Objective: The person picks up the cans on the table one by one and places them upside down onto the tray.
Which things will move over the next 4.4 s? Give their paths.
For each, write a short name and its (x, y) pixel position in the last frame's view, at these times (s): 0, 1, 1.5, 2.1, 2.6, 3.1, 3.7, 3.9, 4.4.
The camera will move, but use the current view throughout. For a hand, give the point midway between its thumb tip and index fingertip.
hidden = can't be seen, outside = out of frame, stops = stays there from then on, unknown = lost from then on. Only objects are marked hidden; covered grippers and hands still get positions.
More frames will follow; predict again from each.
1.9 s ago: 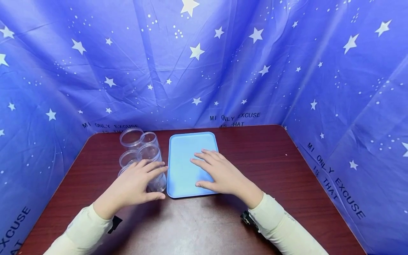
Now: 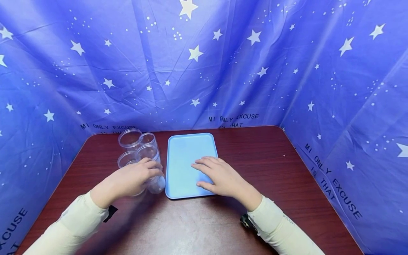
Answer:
narrow clear plastic jar: (154, 181) (164, 170) (172, 166) (182, 165) (188, 166) (191, 166) stops
left hand: (159, 178) (164, 171) (169, 168) (177, 168) (181, 168) (184, 169) stops
right hand: (199, 175) (204, 173) (207, 171) (209, 169) stops

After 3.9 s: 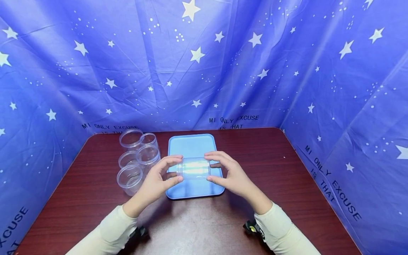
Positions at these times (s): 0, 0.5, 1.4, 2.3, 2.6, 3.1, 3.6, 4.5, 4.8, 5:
narrow clear plastic jar: (194, 168) (194, 167) (201, 147) (200, 133) (201, 135) (203, 138) stops
left hand: (187, 171) (187, 170) (186, 175) (188, 184) (189, 185) (191, 186) (192, 187) stops
right hand: (211, 169) (211, 169) (211, 145) (202, 129) (202, 130) (202, 133) stops

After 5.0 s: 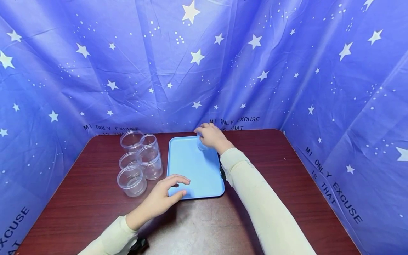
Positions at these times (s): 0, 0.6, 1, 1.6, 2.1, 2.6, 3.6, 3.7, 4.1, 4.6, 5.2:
left hand: (193, 189) (192, 188) (189, 186) (186, 183) unknown
right hand: (202, 135) (204, 130) (214, 126) (218, 135) (219, 147) (222, 157) unknown

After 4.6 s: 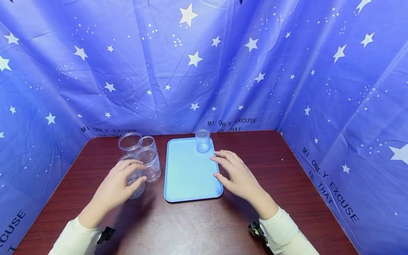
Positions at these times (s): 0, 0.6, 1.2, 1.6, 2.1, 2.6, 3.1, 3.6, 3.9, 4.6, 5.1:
wide clear plastic jar: (131, 183) (131, 183) (131, 183) (131, 183) (131, 183) (131, 184) (131, 187) (141, 188) (148, 184) (165, 171) (174, 166)
left hand: (150, 174) (144, 178) (142, 176) (143, 176) (142, 176) (141, 177) (142, 180) (150, 181) (155, 179) (164, 168) (169, 164)

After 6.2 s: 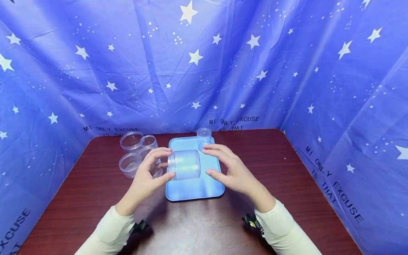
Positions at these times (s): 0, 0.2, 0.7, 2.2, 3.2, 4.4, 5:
wide clear plastic jar: (184, 165) (184, 165) (187, 167) (186, 167) (188, 138) (178, 134) (179, 139)
left hand: (177, 165) (178, 166) (179, 168) (178, 168) (178, 166) (185, 176) (186, 178)
right hand: (210, 162) (208, 164) (207, 168) (204, 170) (200, 138) (181, 132) (179, 137)

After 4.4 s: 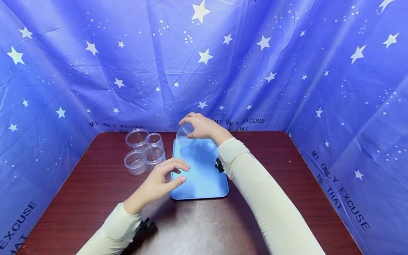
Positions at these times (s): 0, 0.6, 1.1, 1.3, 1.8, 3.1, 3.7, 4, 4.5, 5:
right hand: (188, 131) (185, 136) (185, 138) (186, 139) (186, 139) (185, 125) (194, 130) (200, 137) (213, 154) (218, 165)

